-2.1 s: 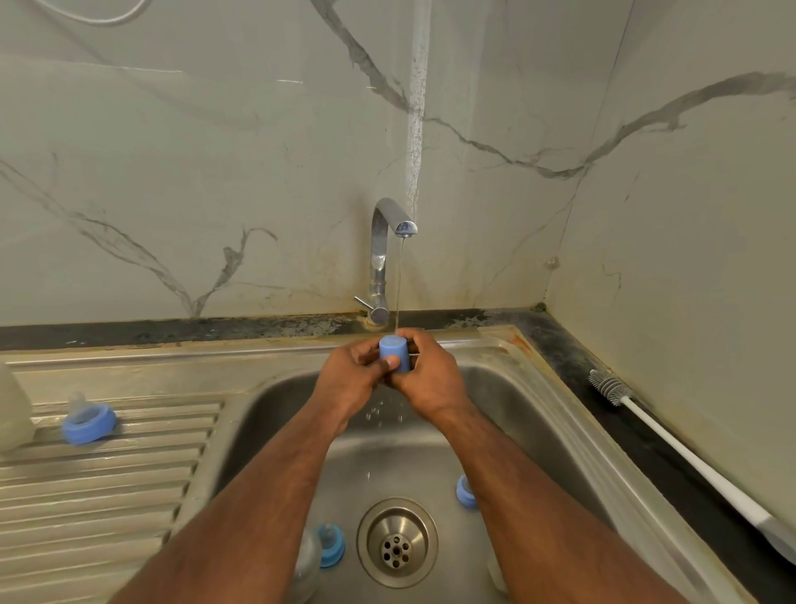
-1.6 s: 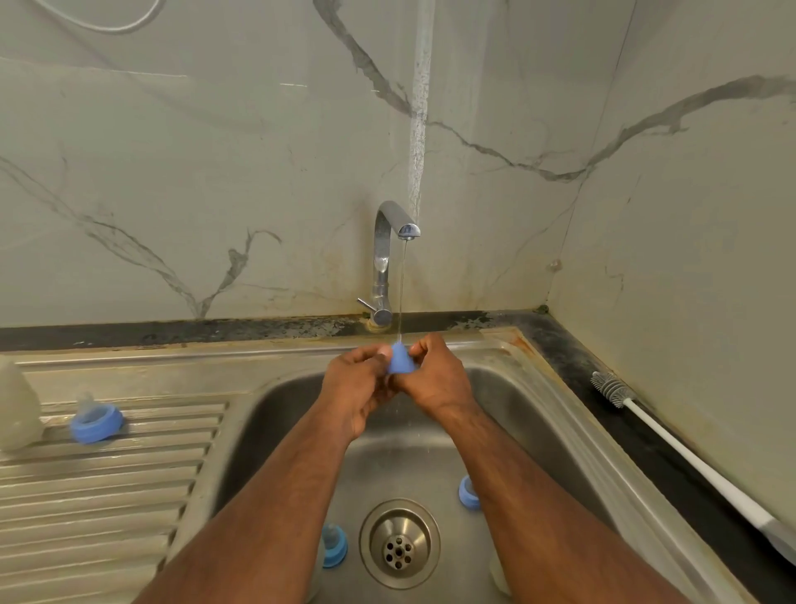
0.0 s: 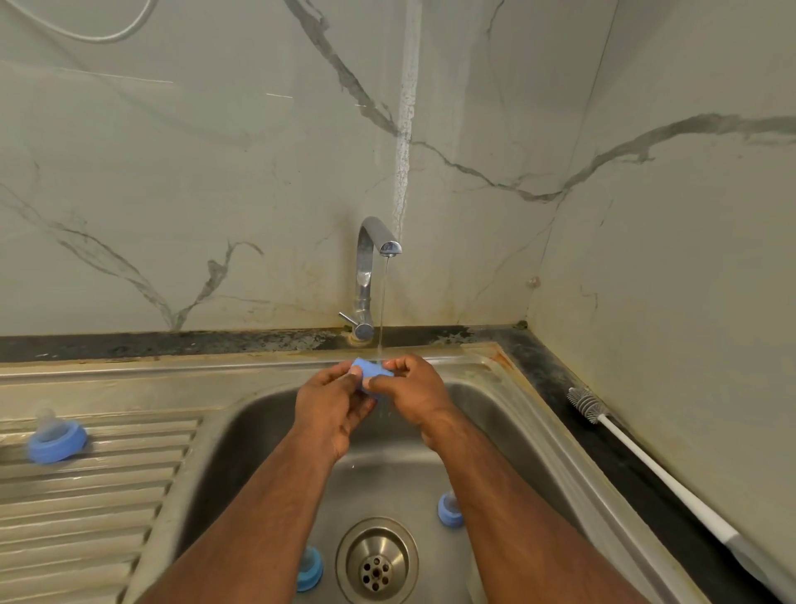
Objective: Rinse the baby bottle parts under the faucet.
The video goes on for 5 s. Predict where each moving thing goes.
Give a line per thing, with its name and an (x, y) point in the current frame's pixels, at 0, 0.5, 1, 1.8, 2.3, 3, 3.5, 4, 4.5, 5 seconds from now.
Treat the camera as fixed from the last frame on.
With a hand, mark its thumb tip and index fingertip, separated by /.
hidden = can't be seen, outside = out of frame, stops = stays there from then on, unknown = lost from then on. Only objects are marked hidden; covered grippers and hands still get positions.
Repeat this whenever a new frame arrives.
light blue bottle cap: (371, 372) (360, 344) (272, 401) (131, 414) (127, 428) stops
small clear baby bottle with cartoon print: (278, 589) (278, 589) (278, 589) (278, 589) (286, 583) (381, 374) (376, 372) (380, 370) (381, 380) (376, 375)
left hand: (359, 374)/(361, 368) (311, 376)/(313, 353) (142, 440)/(157, 407) (95, 446)/(104, 423) (215, 468)/(237, 447) (376, 411)/(377, 379) (359, 403)/(359, 378) (356, 399)/(367, 380) (339, 387)/(348, 377) (341, 382)/(351, 372)
right hand: (366, 381)/(382, 366) (343, 366)/(360, 340) (251, 436)/(269, 391) (169, 449)/(189, 414) outside/(277, 563) (371, 411)/(383, 377) (362, 408)/(380, 367) (364, 391)/(384, 358) (358, 387)/(389, 353) (355, 390)/(384, 353)

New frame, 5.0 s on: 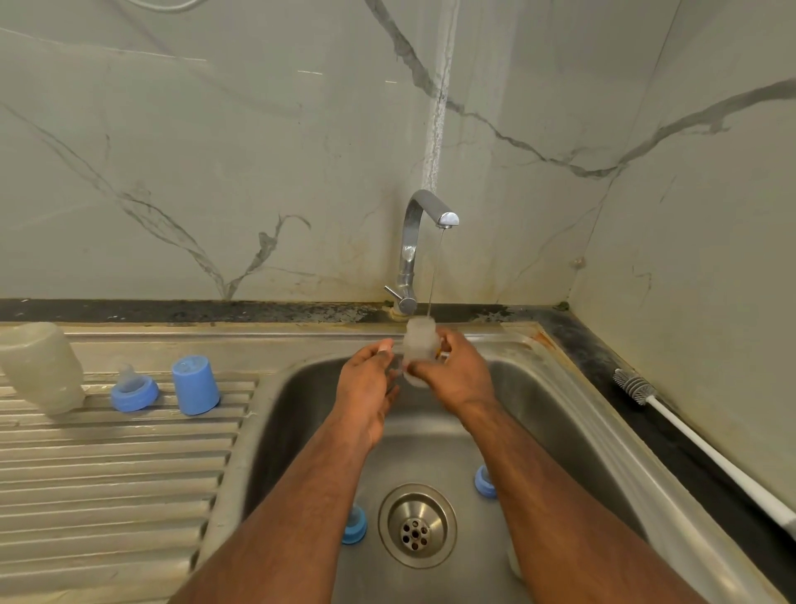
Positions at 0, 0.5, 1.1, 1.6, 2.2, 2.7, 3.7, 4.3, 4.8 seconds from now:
left hand: (390, 352)/(399, 343) (388, 353)/(396, 341) (389, 349)/(396, 341) (401, 355)/(405, 341) (413, 350)/(430, 339) (409, 345)/(428, 348) (406, 346)/(422, 341) (385, 350)/(397, 354) (384, 348)/(398, 354)
right hand: (403, 361)/(430, 327) (404, 358)/(429, 325) (405, 353)/(434, 319) (413, 341)/(433, 315) (410, 299)/(413, 320) (414, 310)/(409, 315) (428, 313)/(417, 313) (399, 338)/(429, 314) (396, 347)/(423, 322)

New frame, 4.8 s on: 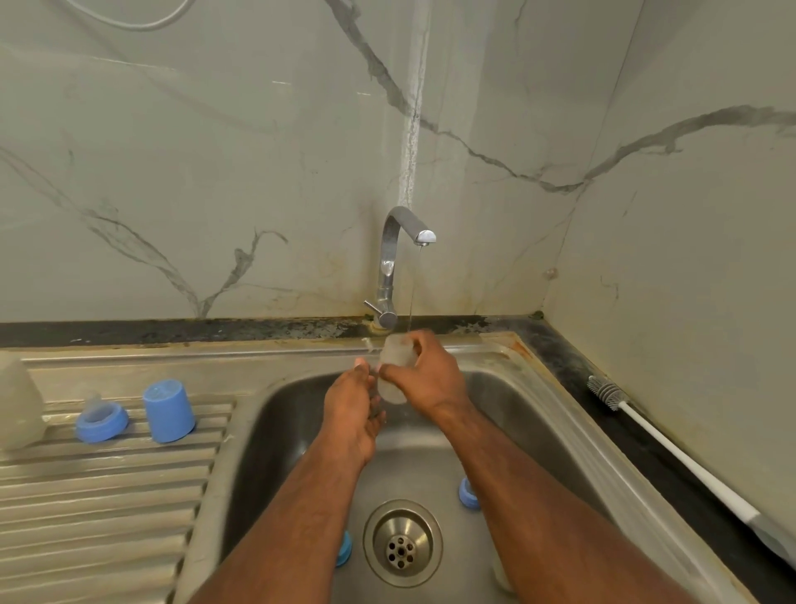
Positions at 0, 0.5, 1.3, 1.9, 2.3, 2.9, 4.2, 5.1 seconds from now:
small clear baby bottle with cartoon print: (396, 367) (392, 361) (394, 376) (403, 358) (399, 369) (408, 375) (405, 350) (404, 348)
left hand: (365, 364)/(379, 368) (362, 362)/(381, 365) (362, 363)/(380, 367) (418, 372)/(394, 348) (397, 385)/(383, 347) (399, 382)/(394, 349) (365, 362)/(369, 352) (365, 361)/(368, 353)
right hand: (377, 363)/(404, 336) (375, 359)/(402, 333) (377, 368)/(399, 342) (425, 327)/(403, 347) (408, 351)/(409, 343) (394, 401)/(406, 358) (391, 357)/(420, 330) (389, 357)/(411, 327)

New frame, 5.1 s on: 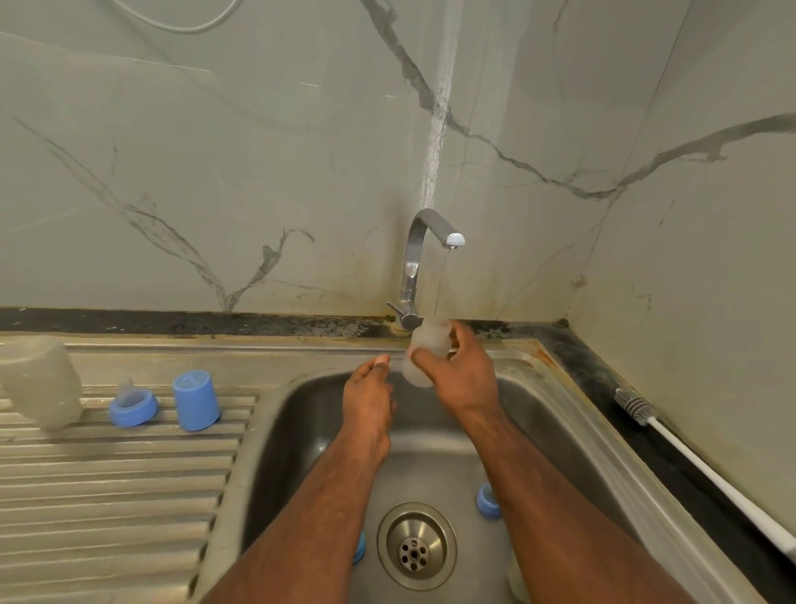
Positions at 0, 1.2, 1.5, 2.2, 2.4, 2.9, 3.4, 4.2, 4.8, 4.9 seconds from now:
small clear baby bottle with cartoon print: (427, 352) (423, 360) (419, 358) (429, 358) (431, 355) (419, 384) (420, 364) (423, 362) (411, 369) (418, 371)
left hand: (387, 363)/(390, 355) (394, 359)/(404, 354) (410, 354)/(429, 360) (415, 368)/(427, 361) (410, 367)/(416, 360) (389, 362)/(396, 358) (383, 359)/(393, 359) (403, 360)/(413, 363) (421, 373)/(405, 352) (423, 376)/(414, 357)
right hand: (411, 360)/(434, 331) (410, 353)/(428, 337) (421, 316)/(413, 341) (409, 354)/(431, 331) (409, 344)/(438, 332) (397, 374)/(418, 347) (401, 371)/(420, 344) (405, 359)/(433, 338) (433, 346)/(417, 348) (435, 352)/(422, 342)

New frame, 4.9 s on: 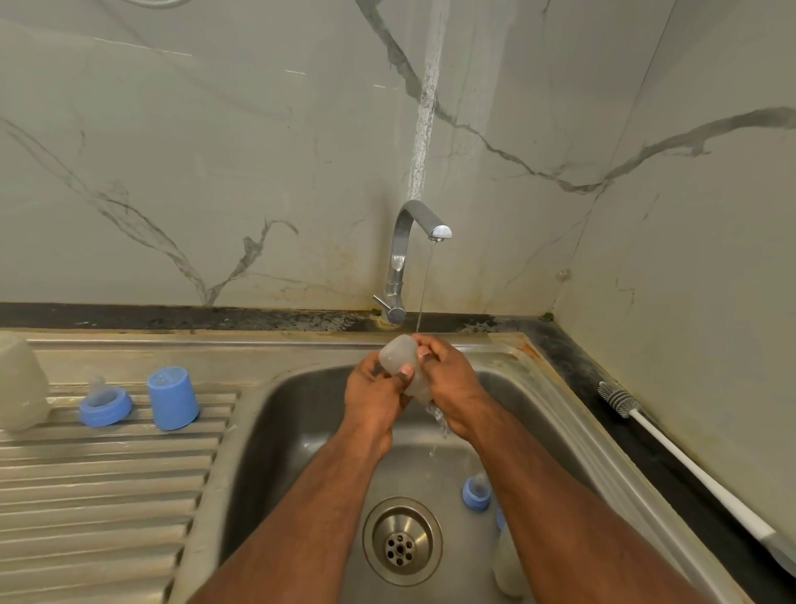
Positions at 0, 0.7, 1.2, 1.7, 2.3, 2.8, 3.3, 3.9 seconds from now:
small clear baby bottle with cartoon print: (404, 365) (419, 350) (414, 358) (408, 347) (407, 369) (406, 367) (418, 350) (405, 356)
left hand: (410, 370)/(401, 350) (407, 381)/(397, 346) (387, 358)/(398, 352) (370, 353)/(378, 352) (369, 354)/(376, 353) (368, 354)/(376, 350) (417, 358)/(410, 342) (384, 365)/(395, 357)
right hand: (421, 346)/(409, 335) (398, 356)/(428, 322) (397, 357)/(432, 335) (389, 343)/(419, 320) (388, 368)/(406, 340) (386, 369)/(403, 340) (407, 322)/(418, 327) (376, 357)/(402, 332)

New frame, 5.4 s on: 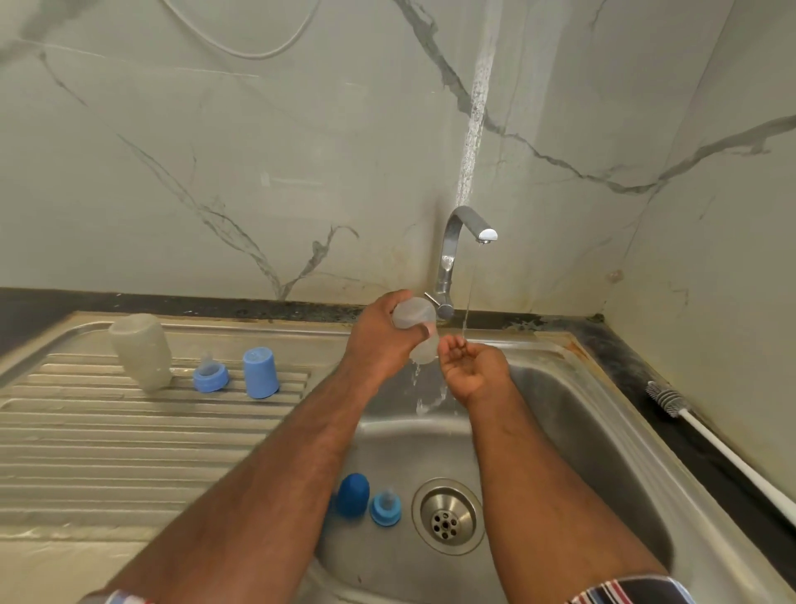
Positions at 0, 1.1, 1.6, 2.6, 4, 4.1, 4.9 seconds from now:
small clear baby bottle with cartoon print: (417, 328) (138, 395) (128, 397) (130, 415) stops
teal bottle ring with nipple: (386, 508) hidden hidden (379, 519) (455, 352) (455, 354) (458, 359)
left hand: (431, 326)/(408, 291) (109, 408)/(105, 362) (111, 408)/(97, 352) (371, 445)/(377, 424) (444, 363)/(453, 348) (445, 366)/(453, 350) (427, 356)/(437, 352)
right hand: (457, 347)/(451, 336) (121, 427)/(148, 387) (140, 430)/(160, 377) (383, 503)/(390, 483) (450, 368)/(459, 343) (444, 368)/(453, 343) (447, 362)/(456, 344)

